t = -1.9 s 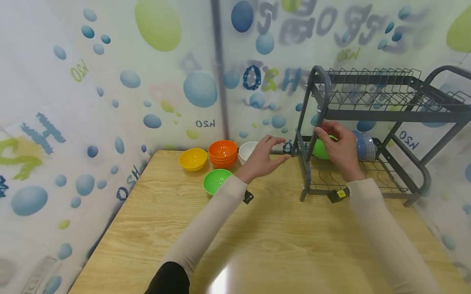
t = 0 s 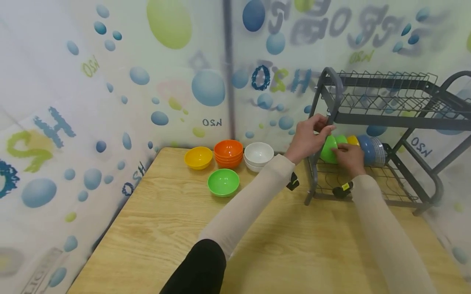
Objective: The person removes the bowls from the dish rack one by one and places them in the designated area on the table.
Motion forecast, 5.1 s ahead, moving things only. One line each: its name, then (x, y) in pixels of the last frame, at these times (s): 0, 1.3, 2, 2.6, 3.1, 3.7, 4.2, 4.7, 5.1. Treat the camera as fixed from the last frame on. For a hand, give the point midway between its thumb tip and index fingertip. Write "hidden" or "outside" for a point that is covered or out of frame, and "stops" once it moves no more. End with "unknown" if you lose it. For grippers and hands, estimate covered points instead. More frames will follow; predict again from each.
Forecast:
green plastic bowl: (329, 150) (333, 146) (338, 147) (344, 149) (346, 153) (349, 155) (339, 159) (318, 166) (302, 166)
left hand: (329, 127) (329, 127) (329, 127) (329, 127) (330, 128) (323, 129) (317, 156) (307, 179) (291, 185)
right hand: (331, 145) (338, 143) (346, 147) (355, 152) (360, 158) (361, 164) (351, 172) (324, 178) (312, 182)

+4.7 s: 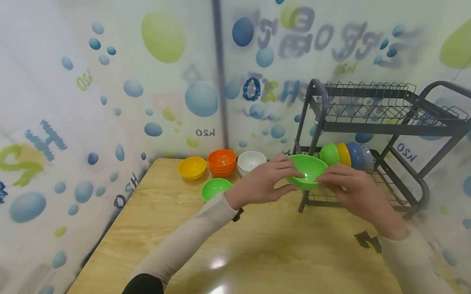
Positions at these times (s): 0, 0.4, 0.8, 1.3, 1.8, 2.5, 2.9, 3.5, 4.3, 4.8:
green plastic bowl: (307, 171) (297, 172) (289, 168) (261, 156) (237, 155) (220, 174) (223, 185) (226, 190) stops
left hand: (297, 184) (282, 191) (273, 186) (245, 173) (224, 170) (212, 189) (213, 199) (216, 204) (218, 205) (223, 200)
right hand: (314, 183) (302, 187) (292, 181) (314, 150) (314, 137) stops

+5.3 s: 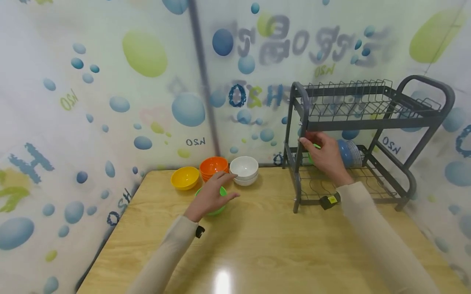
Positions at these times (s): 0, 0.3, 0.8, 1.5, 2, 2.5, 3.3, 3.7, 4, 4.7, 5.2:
left hand: (235, 187) (249, 174) (279, 151) (302, 132) (303, 133) stops
right hand: (299, 137) (298, 137) (303, 139) (317, 145) (322, 149) unknown

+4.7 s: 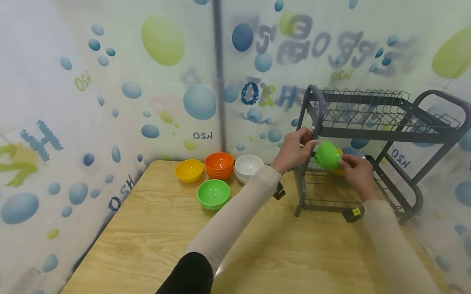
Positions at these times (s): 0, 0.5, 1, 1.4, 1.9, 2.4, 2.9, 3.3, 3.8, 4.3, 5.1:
green plastic bowl: (328, 156) (332, 156) (337, 161) (332, 167) (309, 173) (295, 171) (290, 159) (267, 154) (232, 154) (218, 173) (218, 189)
left hand: (314, 141) (314, 140) (299, 143) (287, 158) (289, 180) (279, 186) (273, 180) (255, 174) (226, 173) (214, 190) (214, 205)
right hand: (337, 159) (342, 159) (347, 168) (345, 177) (316, 184) (304, 184) (296, 176) (306, 157) (317, 145) (308, 141) (307, 140)

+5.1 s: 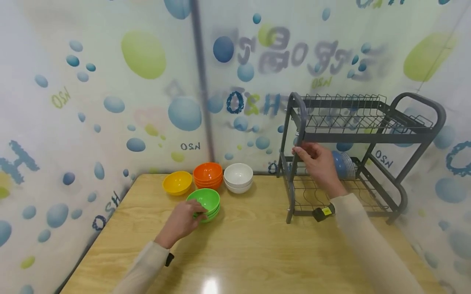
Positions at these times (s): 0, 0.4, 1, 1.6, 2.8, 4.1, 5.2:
left hand: (204, 217) (204, 218) (215, 205) (239, 182) (297, 145) stops
right hand: (292, 147) (292, 147) (292, 148) (292, 148) (319, 155) (327, 165) (329, 163)

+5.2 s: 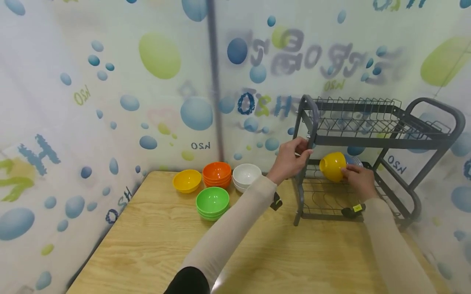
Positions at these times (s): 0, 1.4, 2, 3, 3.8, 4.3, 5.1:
yellow plastic bowl: (333, 167) (332, 164) (328, 171) (290, 185) (275, 176) (241, 155) (193, 153)
left hand: (308, 148) (305, 148) (283, 149) (280, 200) (264, 193) (234, 169) (191, 162)
right hand: (340, 167) (342, 169) (342, 180) (300, 199) (291, 186) (310, 161) (304, 152)

